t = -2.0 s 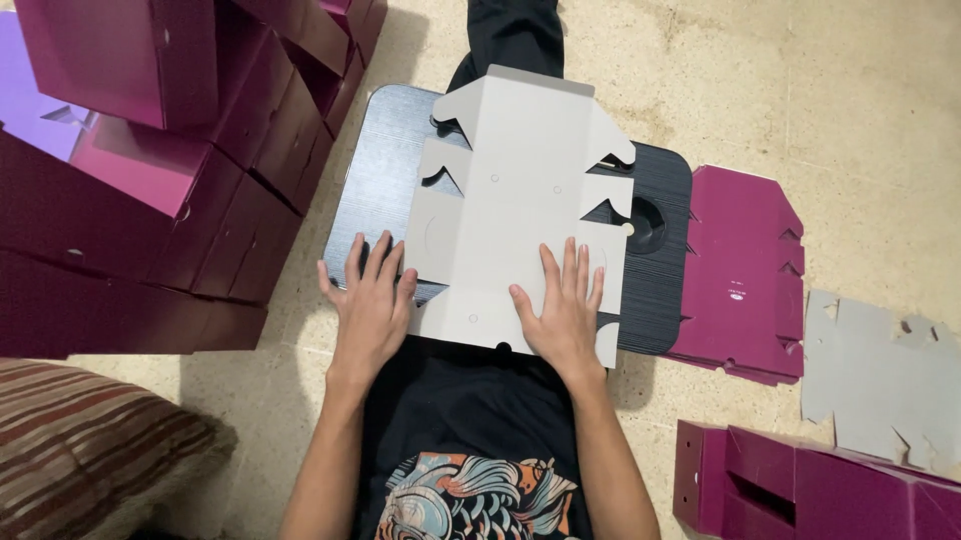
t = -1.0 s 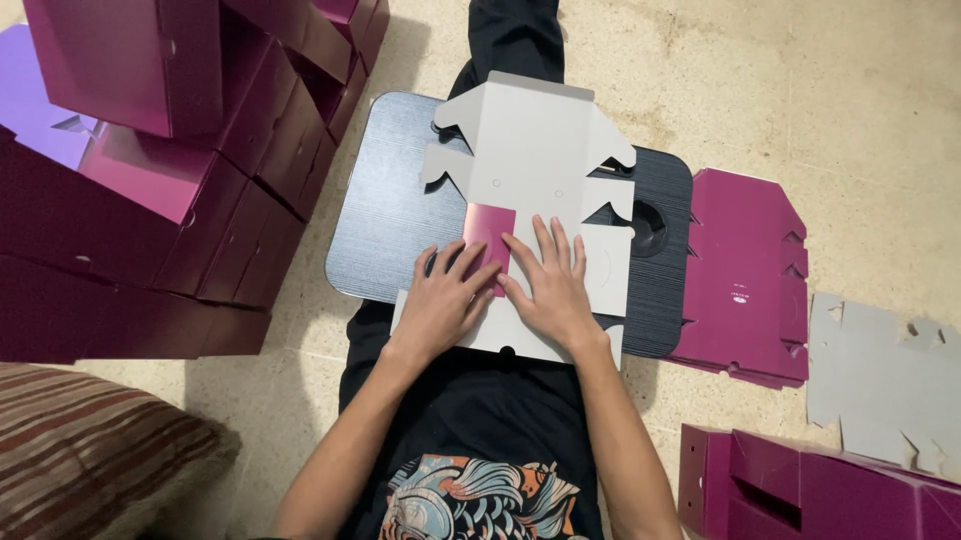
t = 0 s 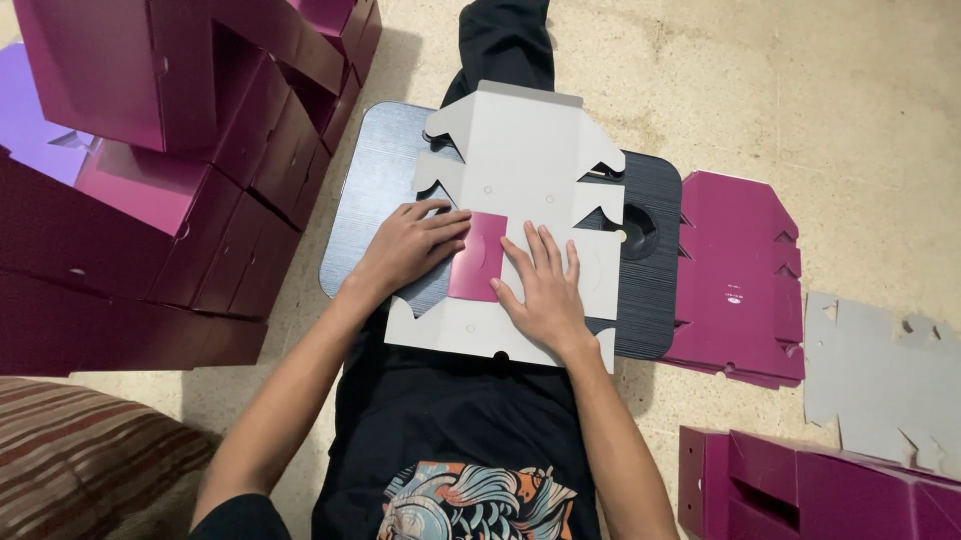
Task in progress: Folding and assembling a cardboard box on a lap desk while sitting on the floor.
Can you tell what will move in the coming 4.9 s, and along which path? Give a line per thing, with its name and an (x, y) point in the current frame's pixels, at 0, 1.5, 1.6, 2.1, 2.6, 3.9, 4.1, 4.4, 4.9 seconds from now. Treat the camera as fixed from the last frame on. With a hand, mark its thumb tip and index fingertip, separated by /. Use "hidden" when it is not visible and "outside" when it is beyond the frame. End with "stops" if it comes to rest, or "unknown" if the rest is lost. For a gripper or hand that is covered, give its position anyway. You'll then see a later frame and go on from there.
left hand: (464, 243)/(471, 223) (467, 251)/(468, 231) (468, 264)/(471, 229) (457, 304)/(471, 228) (464, 259)/(470, 230) (473, 372)/(484, 301) (458, 353)/(479, 310) (471, 295)/(486, 268) (470, 278)/(488, 264)
right hand: (492, 282)/(503, 242) (493, 281)/(505, 244) (494, 280)/(506, 244) (494, 281)/(506, 244) (494, 281)/(506, 244) (531, 267)/(527, 231) (561, 253)/(540, 222) (536, 317)/(531, 303) (536, 284)/(535, 263)

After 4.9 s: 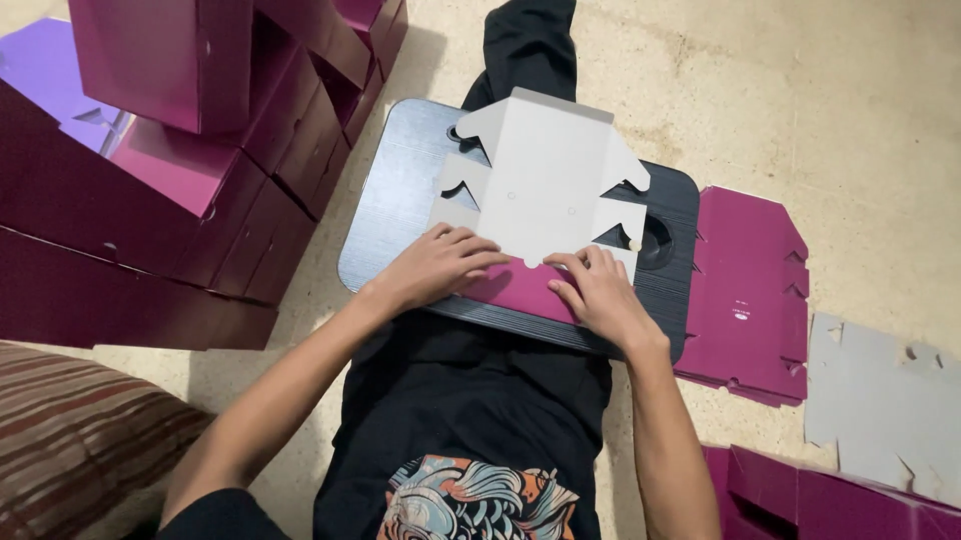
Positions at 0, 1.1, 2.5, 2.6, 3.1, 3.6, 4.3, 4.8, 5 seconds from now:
magenta and white cardboard box blank: (541, 212) (535, 212) (536, 212) (536, 212) (537, 213) (537, 211) (551, 214) (577, 264) (575, 263)
left hand: (485, 272)/(504, 259) (467, 292)/(485, 262) (480, 300)/(483, 263) (481, 300)/(483, 263) (477, 301)/(483, 264) (477, 300)/(484, 266) (466, 279)/(485, 265) (460, 197)/(479, 193) (447, 201)/(480, 189)
right hand: (549, 282)/(549, 260) (463, 300)/(490, 228) (516, 306)/(560, 235) (529, 309)/(578, 240) (559, 318)/(604, 254) (579, 321)/(609, 261) (595, 344)/(598, 342) (505, 326)/(503, 289) (492, 315)/(497, 260)

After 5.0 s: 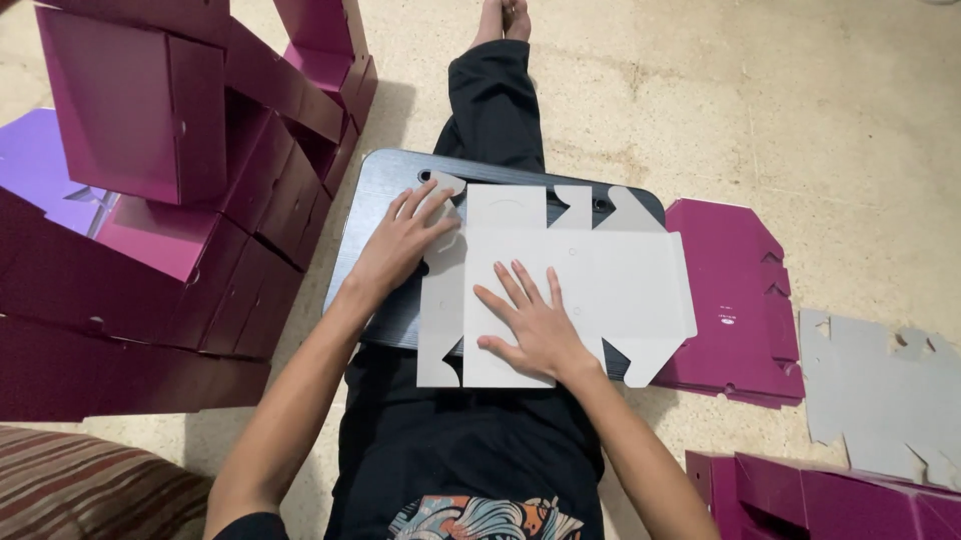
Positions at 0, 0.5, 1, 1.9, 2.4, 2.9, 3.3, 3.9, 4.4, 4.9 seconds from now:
left hand: (423, 238)/(453, 224) (397, 344)/(435, 313) (419, 373)/(429, 329) (429, 327)/(435, 315) (426, 330)/(430, 315) (436, 336)/(431, 317) (431, 334)/(425, 308) (433, 334)/(431, 303) (432, 236)/(429, 233) (463, 192)/(455, 189)
right hand: (475, 343)/(475, 289) (474, 339)/(476, 291) (475, 341)/(474, 294) (441, 324)/(477, 300) (445, 338)/(461, 272) (442, 333)/(464, 267) (447, 337)/(464, 266) (448, 341)/(466, 272) (447, 336)/(463, 274) (442, 314)/(462, 268)

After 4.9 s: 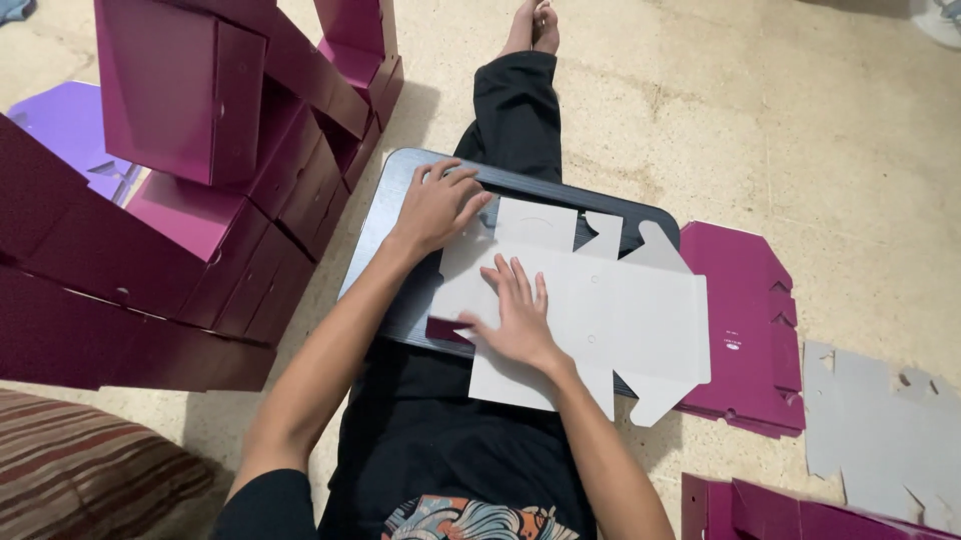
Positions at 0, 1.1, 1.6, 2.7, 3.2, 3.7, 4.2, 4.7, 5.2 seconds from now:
magenta and white cardboard box blank: (571, 306) (571, 310) (572, 310) (571, 310) (569, 303) (546, 283) (546, 287) (550, 287) (558, 283)
left hand: (488, 195)/(480, 192) (502, 318)/(474, 268) (503, 314)/(475, 265) (507, 306)/(472, 250) (507, 302)/(469, 243) (477, 286)/(457, 229) (468, 255)/(454, 220) (497, 381)/(510, 306) (474, 323)/(503, 297)
right hand: (460, 314)/(481, 270) (456, 222)/(512, 191) (468, 233)/(517, 183) (477, 242)/(521, 185) (492, 237)/(517, 184) (583, 322)/(579, 302) (555, 397)/(568, 344) (579, 393)/(572, 343) (582, 380)/(583, 345)

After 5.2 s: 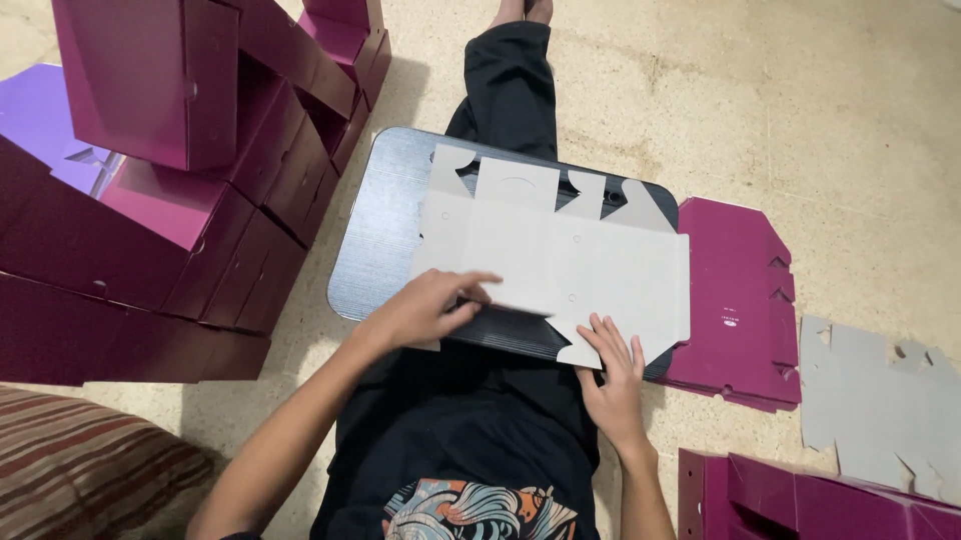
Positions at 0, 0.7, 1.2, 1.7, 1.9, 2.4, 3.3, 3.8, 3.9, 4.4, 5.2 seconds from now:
magenta and white cardboard box blank: (553, 266) (558, 262) (555, 258) (568, 256) (564, 255) (563, 255) (567, 254) (567, 255) (568, 256) (573, 256) (567, 245)
left hand: (468, 307)/(496, 280) (501, 295)/(506, 268) (501, 291)/(503, 267) (508, 292)/(507, 263) (508, 294)/(507, 263) (506, 294)/(511, 275) (504, 289)/(506, 268) (505, 290)/(507, 269) (507, 289)/(507, 267) (498, 283)/(508, 265) (499, 283)/(508, 265)
right hand: (577, 363)/(579, 328) (590, 332)/(580, 310) (603, 315)/(613, 291) (590, 311)/(586, 288) (589, 310)/(596, 281) (586, 310)/(599, 278) (587, 312)/(601, 288) (586, 311)/(595, 288) (585, 308)/(594, 285) (579, 307)/(592, 278) (567, 304)/(568, 278)

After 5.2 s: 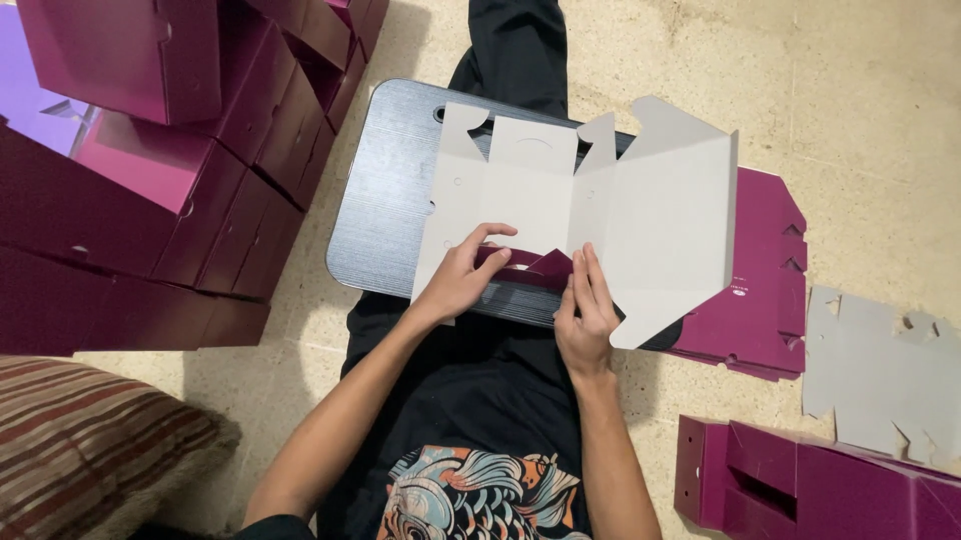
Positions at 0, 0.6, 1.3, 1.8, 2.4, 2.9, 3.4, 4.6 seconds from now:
magenta and white cardboard box blank: (577, 214) (575, 213) (566, 209) (563, 211) (562, 205) (564, 203) (566, 201) (521, 221)
left hand: (503, 253)/(514, 234) (509, 252)/(514, 235) (528, 259)/(523, 264) (528, 271)/(522, 267) (393, 304)/(413, 274) (475, 267)/(472, 266) (494, 265)/(495, 262) (563, 283)/(556, 245)
right hand: (574, 277)/(577, 249) (571, 280)/(564, 252) (558, 281)/(544, 255) (550, 274)/(539, 255) (562, 269)/(542, 267) (559, 268)/(543, 265) (555, 268)/(541, 266) (574, 286)/(568, 265)

